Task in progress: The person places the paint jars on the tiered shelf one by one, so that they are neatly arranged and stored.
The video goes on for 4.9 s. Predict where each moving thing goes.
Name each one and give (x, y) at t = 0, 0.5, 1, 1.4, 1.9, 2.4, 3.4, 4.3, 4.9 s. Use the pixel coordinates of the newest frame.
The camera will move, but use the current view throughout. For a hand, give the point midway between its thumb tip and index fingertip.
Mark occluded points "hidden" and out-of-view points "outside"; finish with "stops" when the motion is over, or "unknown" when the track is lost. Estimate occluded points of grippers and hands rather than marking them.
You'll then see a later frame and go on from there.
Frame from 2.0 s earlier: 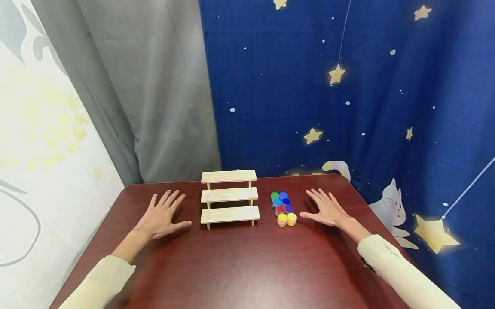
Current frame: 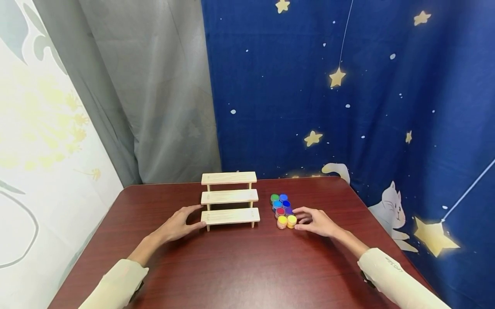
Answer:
yellow paint jar: (292, 221) (291, 221) (292, 225) (292, 225) (293, 224) (291, 218) (266, 201) (242, 184) (227, 178)
right hand: (290, 220) (289, 222) (289, 224) (288, 225) (289, 224) (286, 217) (260, 200) (237, 183) (221, 177)

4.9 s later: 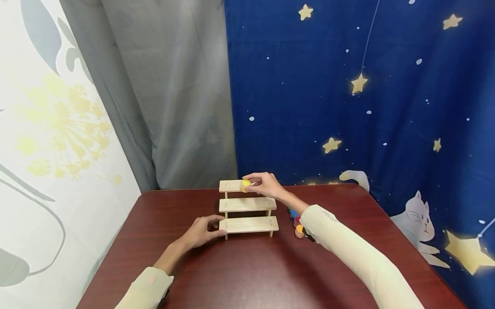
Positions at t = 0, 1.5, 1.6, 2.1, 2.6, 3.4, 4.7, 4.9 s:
yellow paint jar: (246, 185) (227, 181) stops
right hand: (239, 185) (223, 178) (225, 178) (232, 180) (243, 182) (260, 187) (286, 210) (291, 214)

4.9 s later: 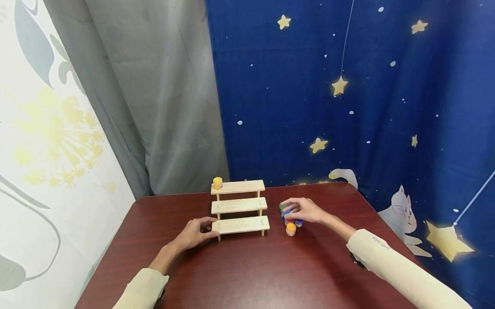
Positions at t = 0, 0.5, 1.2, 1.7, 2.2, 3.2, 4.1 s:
orange paint jar: (291, 229) (291, 229) (291, 230) (290, 233) (287, 234) (284, 231) (270, 214)
right hand: (280, 212) (285, 219) (288, 227) (287, 230) (283, 236) (280, 232) (265, 214)

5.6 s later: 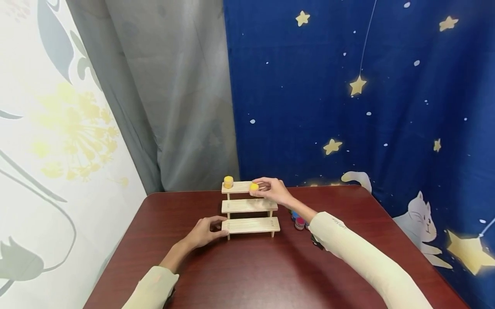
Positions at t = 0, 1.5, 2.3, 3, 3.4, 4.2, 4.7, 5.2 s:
orange paint jar: (254, 189) (246, 182) stops
right hand: (248, 188) (243, 181) (255, 185) (269, 192) (277, 197) (300, 214) (304, 218) (305, 220)

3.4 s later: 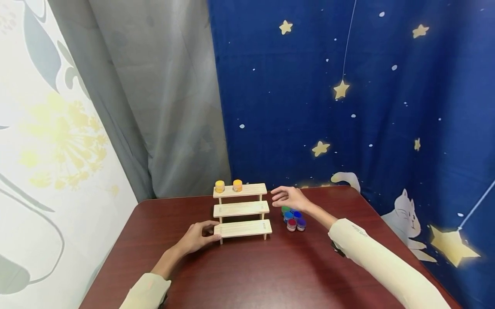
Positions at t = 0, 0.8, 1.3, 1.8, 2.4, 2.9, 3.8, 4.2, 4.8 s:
purple paint jar: (301, 225) (301, 225) (301, 225) (301, 225) (302, 228) (302, 226) (292, 207) (286, 204) (277, 198)
right hand: (268, 199) (291, 215) (295, 219) (296, 221) (297, 229) (297, 226) (287, 207) (281, 204) (272, 198)

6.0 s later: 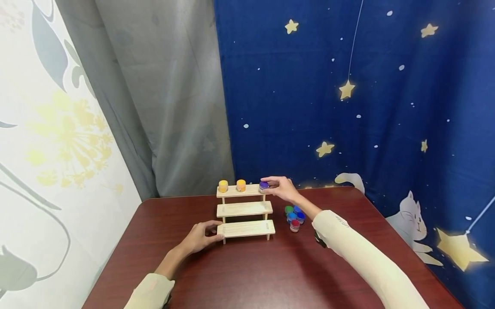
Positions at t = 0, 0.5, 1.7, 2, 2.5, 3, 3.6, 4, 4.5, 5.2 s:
right hand: (258, 186) (256, 184) (269, 193) (275, 202) (284, 211) (289, 217) (289, 221) (289, 227) (288, 230) (290, 227)

